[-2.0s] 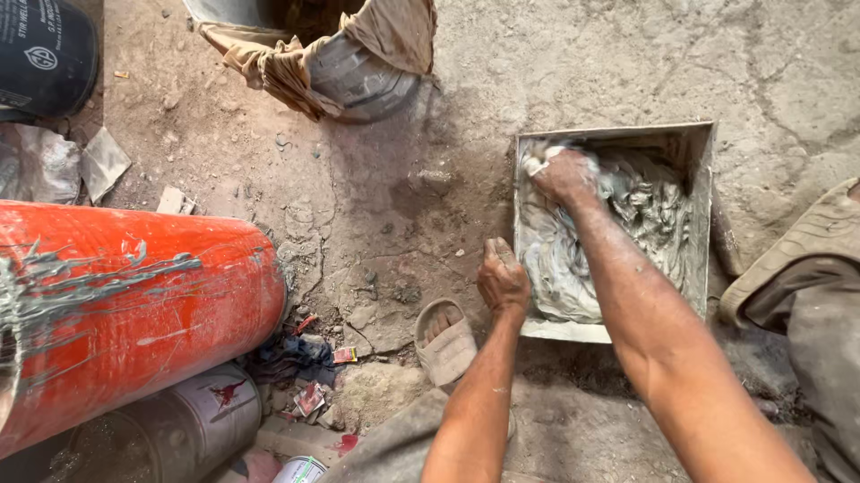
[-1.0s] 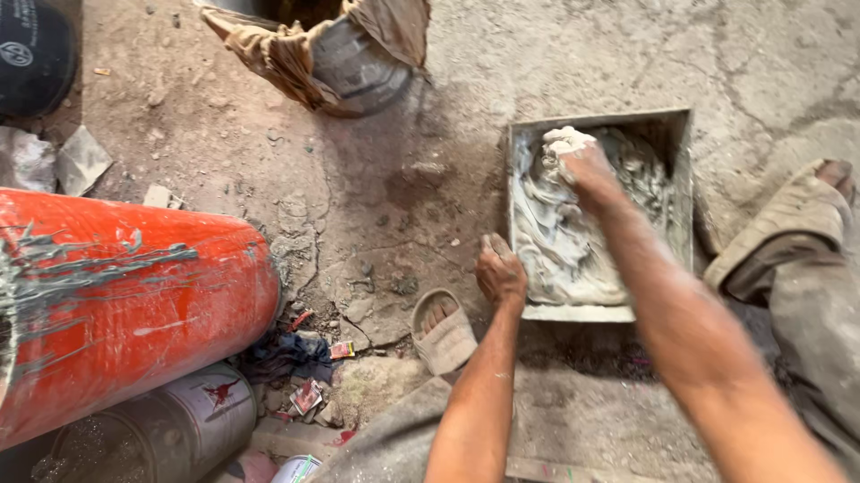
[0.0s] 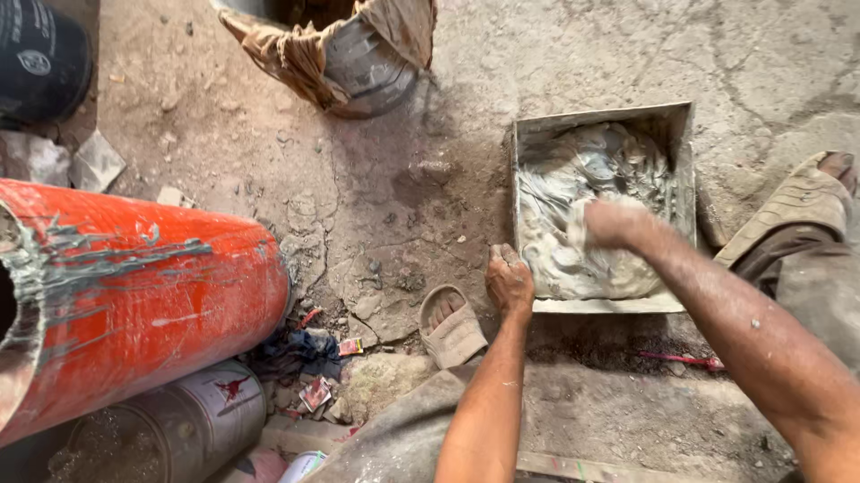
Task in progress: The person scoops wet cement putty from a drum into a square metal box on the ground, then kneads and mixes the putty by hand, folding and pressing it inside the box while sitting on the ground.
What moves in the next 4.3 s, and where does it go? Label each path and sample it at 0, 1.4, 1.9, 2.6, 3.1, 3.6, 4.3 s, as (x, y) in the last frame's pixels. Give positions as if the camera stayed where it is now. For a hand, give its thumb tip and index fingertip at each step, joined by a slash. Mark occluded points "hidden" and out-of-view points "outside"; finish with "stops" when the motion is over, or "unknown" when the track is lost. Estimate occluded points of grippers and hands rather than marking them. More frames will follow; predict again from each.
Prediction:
right hand: (575, 233)/(588, 237) (580, 228)/(584, 215) (556, 265)/(563, 260) (576, 225)/(580, 219) (552, 252)/(562, 260) (513, 274)/(519, 274) (567, 216)/(574, 204)

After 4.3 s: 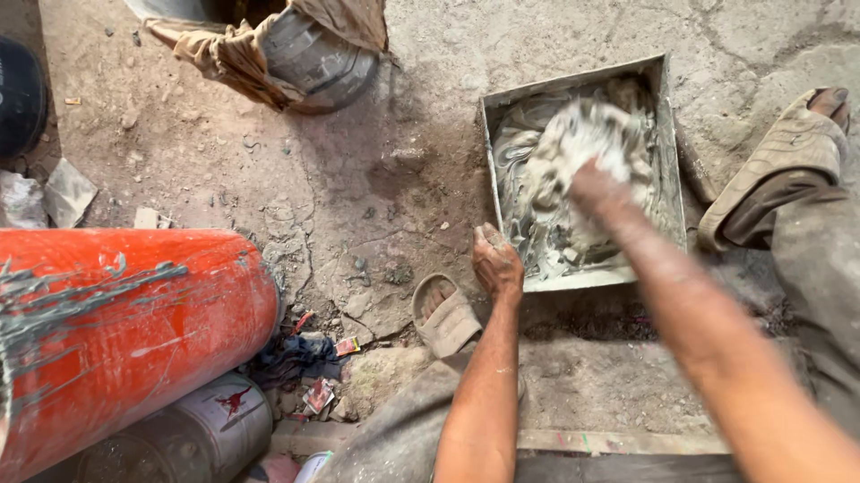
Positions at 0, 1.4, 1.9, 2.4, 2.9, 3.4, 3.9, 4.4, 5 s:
lump of grey cement putty: (575, 172) (567, 189) (569, 180) (564, 181) (568, 176) (567, 171) (575, 185) (566, 182) (565, 188)
left hand: (487, 223)/(494, 233) (492, 216)/(497, 224) (491, 213)/(498, 220) (487, 215)/(491, 218) (490, 218)/(494, 221) (498, 221)/(500, 225) (498, 220)/(482, 215) (499, 218)/(492, 216) (491, 211)/(501, 221)
right hand: (552, 188)/(559, 175) (557, 159)/(540, 139) (593, 250)/(626, 206) (558, 158)/(550, 169) (552, 218)/(566, 212) (551, 194)/(556, 182) (591, 145)/(585, 131) (549, 227)/(573, 215) (590, 192)/(584, 159)

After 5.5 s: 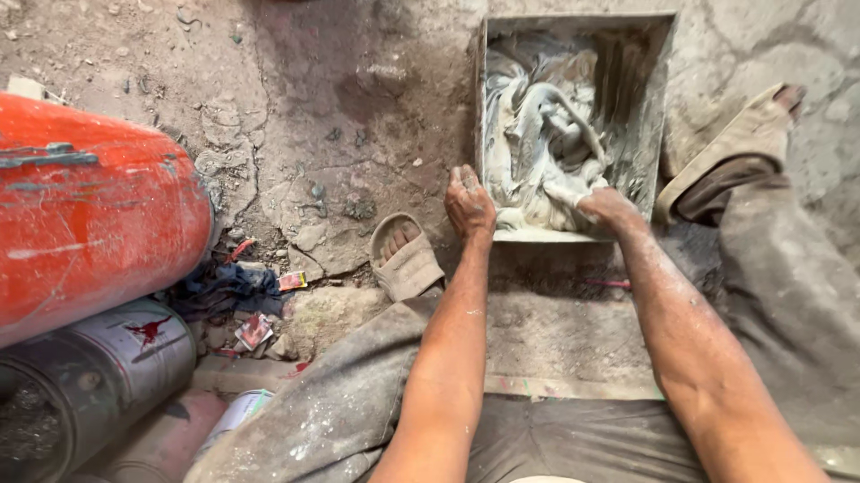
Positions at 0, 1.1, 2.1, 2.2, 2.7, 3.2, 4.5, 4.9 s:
lump of grey cement putty: (542, 144) (560, 119) (557, 127) (556, 126) (553, 117) (557, 122) (558, 120) (565, 114)
left hand: (465, 160)/(470, 171) (464, 162)/(468, 175) (447, 164)/(466, 171) (445, 165)/(463, 173) (448, 167)/(455, 173) (432, 170)/(451, 178) (446, 169)/(460, 178) (450, 172)/(461, 183)
right hand: (550, 190)/(570, 190) (541, 132)/(544, 123) (489, 191)/(478, 191) (506, 182)/(494, 183) (530, 152)/(529, 146) (492, 165)/(480, 161) (540, 107)/(545, 93) (495, 114)/(501, 109)

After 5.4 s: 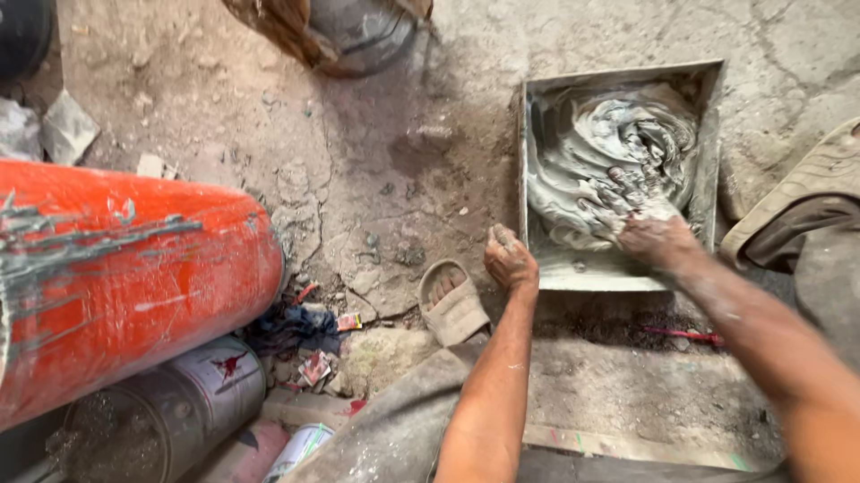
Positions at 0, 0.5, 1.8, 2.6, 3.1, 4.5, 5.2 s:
lump of grey cement putty: (614, 169) (609, 168) (604, 174) (603, 177) (589, 178) (590, 175) (594, 184)
right hand: (605, 226)/(584, 210) (618, 188)/(605, 158) (633, 203)/(639, 187) (686, 123)/(678, 118) (590, 202)/(589, 213) (595, 169)/(591, 169) (625, 77)/(627, 87)

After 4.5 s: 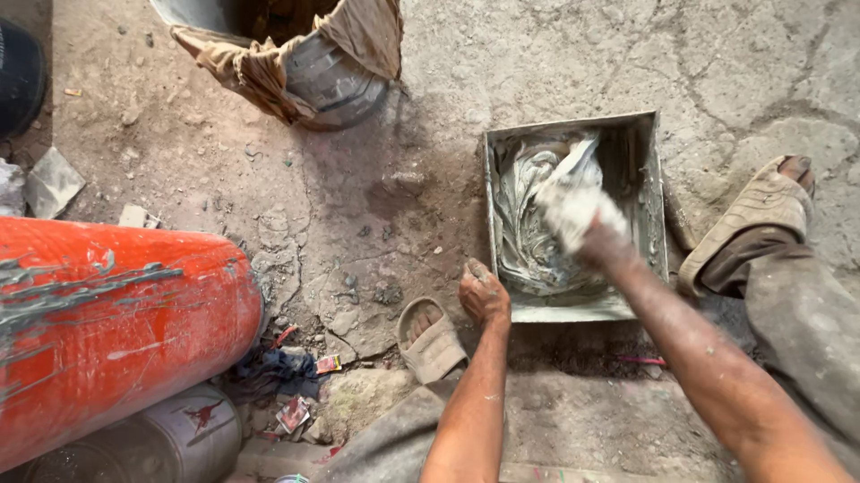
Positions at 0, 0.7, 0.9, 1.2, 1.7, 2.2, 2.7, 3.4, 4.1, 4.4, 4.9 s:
lump of grey cement putty: (555, 213) (560, 222) (561, 218) (554, 219) (568, 218) (560, 225) (556, 221) (563, 230) (571, 235) (571, 231) (570, 222)
right hand: (558, 208)/(556, 208) (579, 126)/(582, 134) (554, 147)/(546, 151) (552, 249)/(544, 233) (577, 155)/(589, 152) (520, 142)/(515, 147) (541, 133)/(529, 145) (525, 152)/(526, 163) (504, 223)/(519, 223) (575, 275)/(551, 257) (516, 176)/(521, 181)

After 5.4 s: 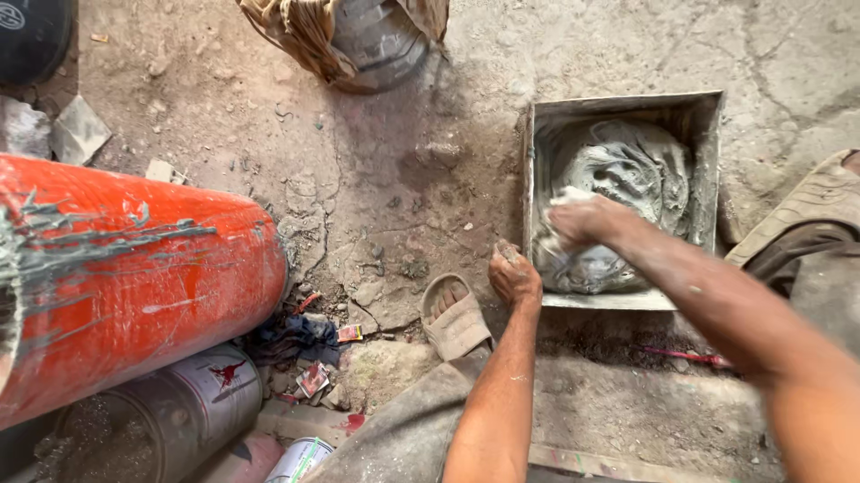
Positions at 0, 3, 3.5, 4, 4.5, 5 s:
lump of grey cement putty: (613, 208) (602, 243) (597, 224) (603, 181) (602, 188) (604, 195)
right hand: (551, 252)/(571, 244) (597, 197)/(605, 164) (575, 193)/(578, 164) (620, 210)/(625, 203) (567, 241)/(592, 244) (596, 188)/(615, 175)

